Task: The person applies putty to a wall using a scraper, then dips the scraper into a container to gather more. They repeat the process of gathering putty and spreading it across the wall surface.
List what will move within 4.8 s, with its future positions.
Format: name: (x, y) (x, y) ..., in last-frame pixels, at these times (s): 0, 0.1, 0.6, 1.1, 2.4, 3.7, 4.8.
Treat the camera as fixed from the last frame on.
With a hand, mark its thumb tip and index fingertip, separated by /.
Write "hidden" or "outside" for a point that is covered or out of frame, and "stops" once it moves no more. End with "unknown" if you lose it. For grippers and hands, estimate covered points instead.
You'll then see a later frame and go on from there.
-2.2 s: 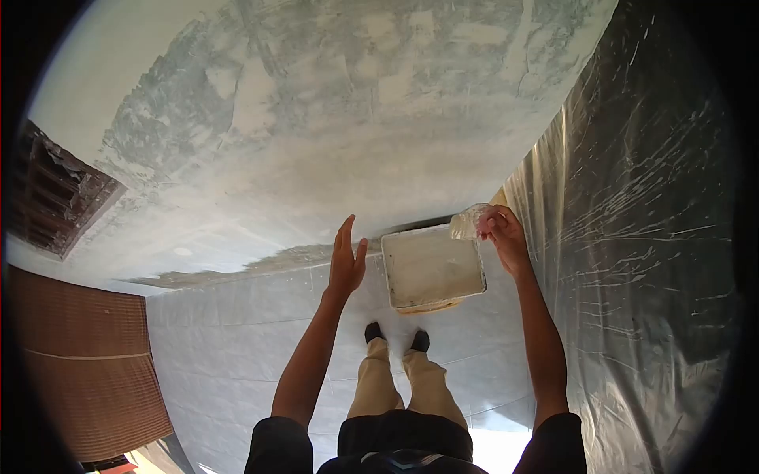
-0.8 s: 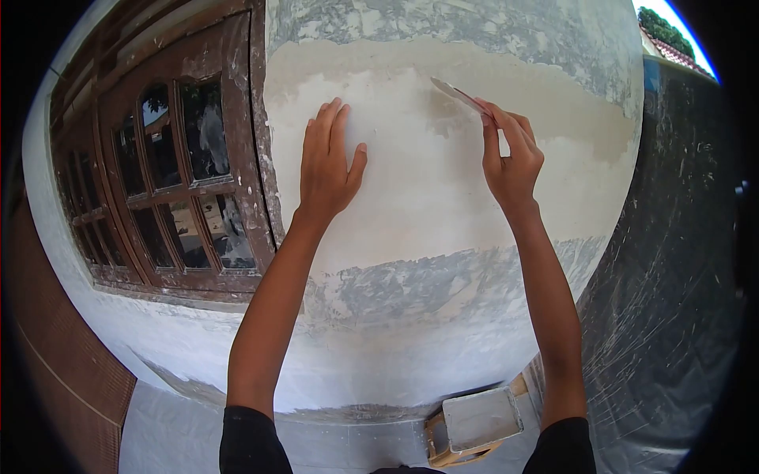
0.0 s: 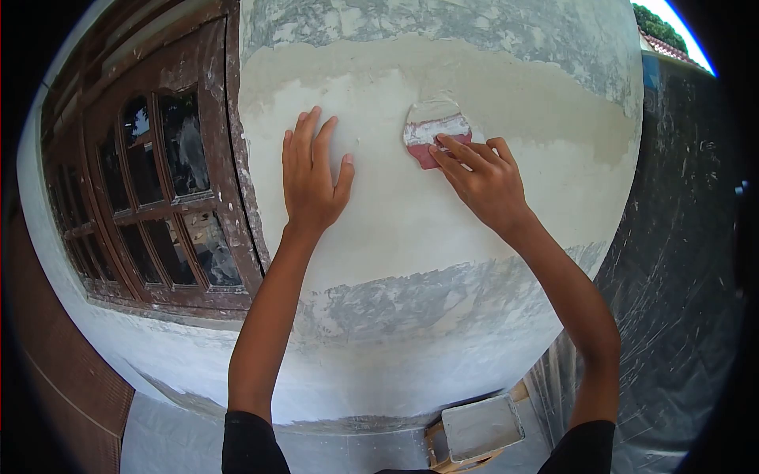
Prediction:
red putty scraper: (436, 133) (437, 134) (439, 160) (438, 190) (511, 100) (493, 108) (547, 99)
left hand: (342, 156)/(332, 119) (342, 156)/(333, 119) (344, 158)/(335, 120) (353, 157)/(343, 111) (357, 159)/(344, 113) unknown
right hand: (448, 165)/(439, 152) (449, 165)/(439, 153) (454, 188)/(442, 174) (449, 214)/(442, 202) (525, 96)/(528, 89) (504, 103)/(513, 92) (557, 94)/(563, 93)

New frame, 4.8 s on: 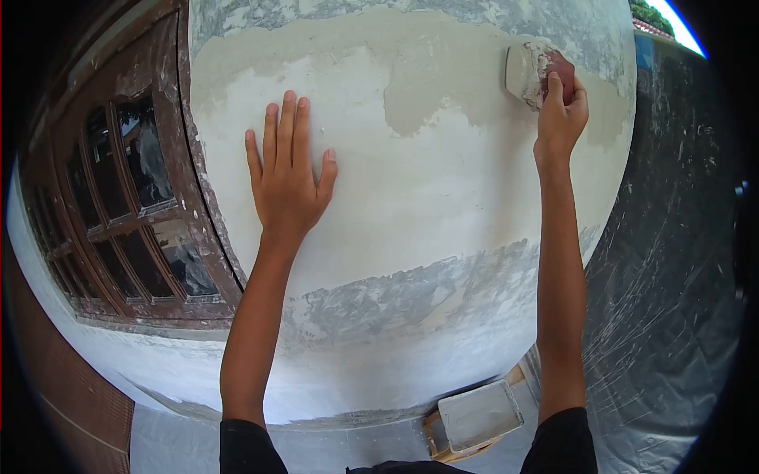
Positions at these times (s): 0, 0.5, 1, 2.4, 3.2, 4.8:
red putty scraper: (538, 76) (445, 92) (475, 83) (517, 84) (493, 100) (513, 93)
right hand: (550, 70)/(556, 69) (457, 86)/(466, 68) (483, 78)/(489, 64) (533, 81)/(536, 74) (513, 97)/(517, 88) (534, 88)/(538, 79)

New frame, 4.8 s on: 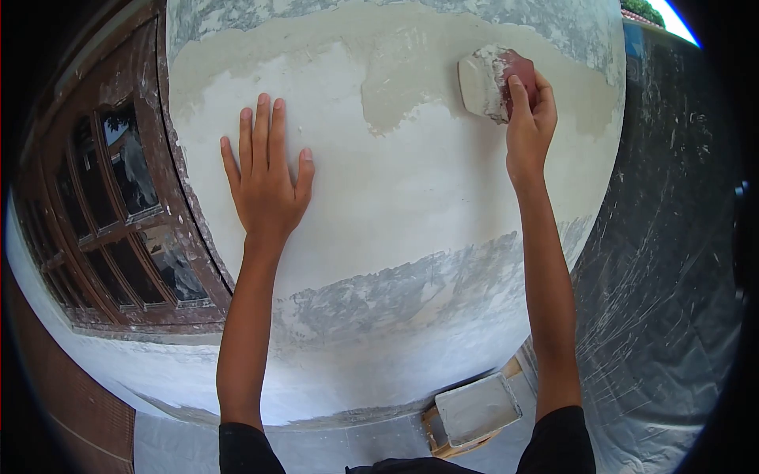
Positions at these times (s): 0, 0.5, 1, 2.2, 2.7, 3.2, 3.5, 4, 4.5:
red putty scraper: (496, 83) (470, 78) (471, 86) (528, 87) (481, 82) (471, 93) (417, 103) (552, 96) (513, 95)
right hand: (518, 77)/(522, 68) (482, 70)/(488, 57) (486, 80)/(491, 68) (547, 87)/(549, 81) (487, 77)/(493, 64) (493, 87)/(501, 74) (439, 95)/(448, 73) (564, 95)/(565, 93) (530, 93)/(533, 87)

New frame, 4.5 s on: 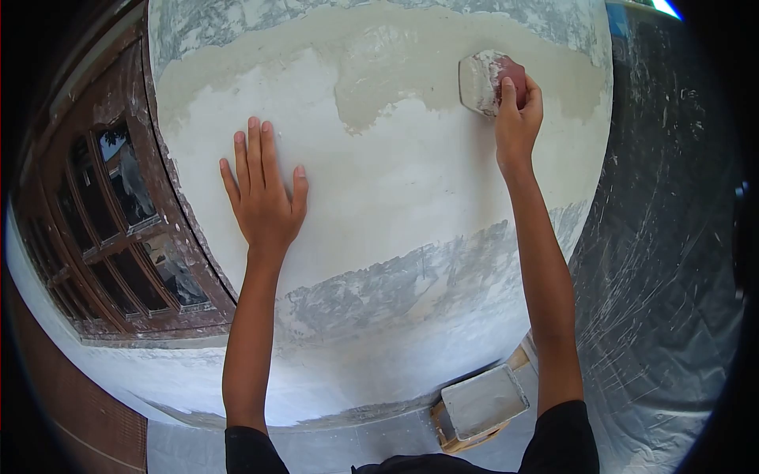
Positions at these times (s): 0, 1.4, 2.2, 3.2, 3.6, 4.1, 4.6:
red putty scraper: (491, 83) (440, 89) (492, 122) (527, 322) (504, 386) (498, 405) (502, 415)
right hand: (507, 79)/(511, 73) (456, 85)/(462, 71) (509, 120)/(511, 113) (535, 317)/(533, 313) (509, 381)/(508, 378) (503, 405)/(502, 400) (507, 415)/(502, 413)

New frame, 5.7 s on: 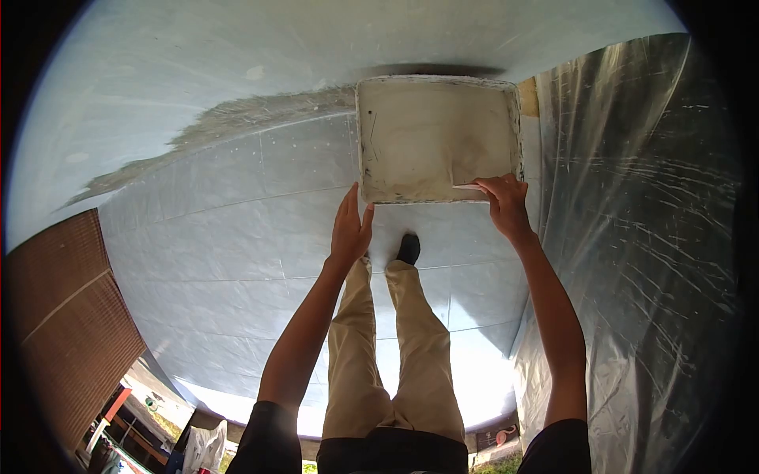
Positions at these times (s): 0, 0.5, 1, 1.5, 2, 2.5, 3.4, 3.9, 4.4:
red putty scraper: (472, 187) (484, 183) (487, 183) (486, 183) (474, 180) (452, 134) hidden hidden hidden
right hand: (488, 190)/(476, 182) (502, 181)/(491, 171) (503, 177)/(491, 170) (500, 176)/(487, 171) (477, 162)/(471, 157) (466, 116)/(451, 109) unknown

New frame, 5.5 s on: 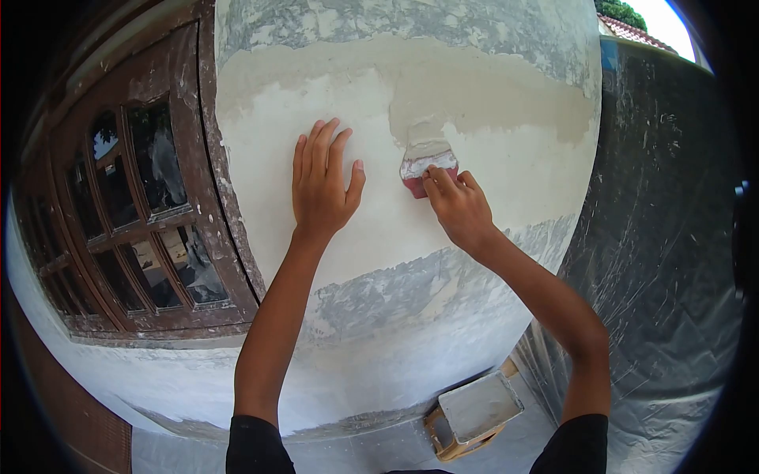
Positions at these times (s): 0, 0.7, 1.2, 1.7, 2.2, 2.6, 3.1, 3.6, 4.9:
red putty scraper: (428, 167) (454, 140) (480, 113) (469, 118) (524, 121) (430, 122) (500, 115) (501, 109) (455, 120)
right hand: (443, 198)/(433, 181) (458, 147)/(464, 129) (491, 111)/(495, 102) (484, 116)/(487, 103) (532, 117)/(535, 113) (446, 119)/(454, 101) (512, 112)/(512, 105) (510, 106)/(512, 101) (469, 118)/(476, 103)

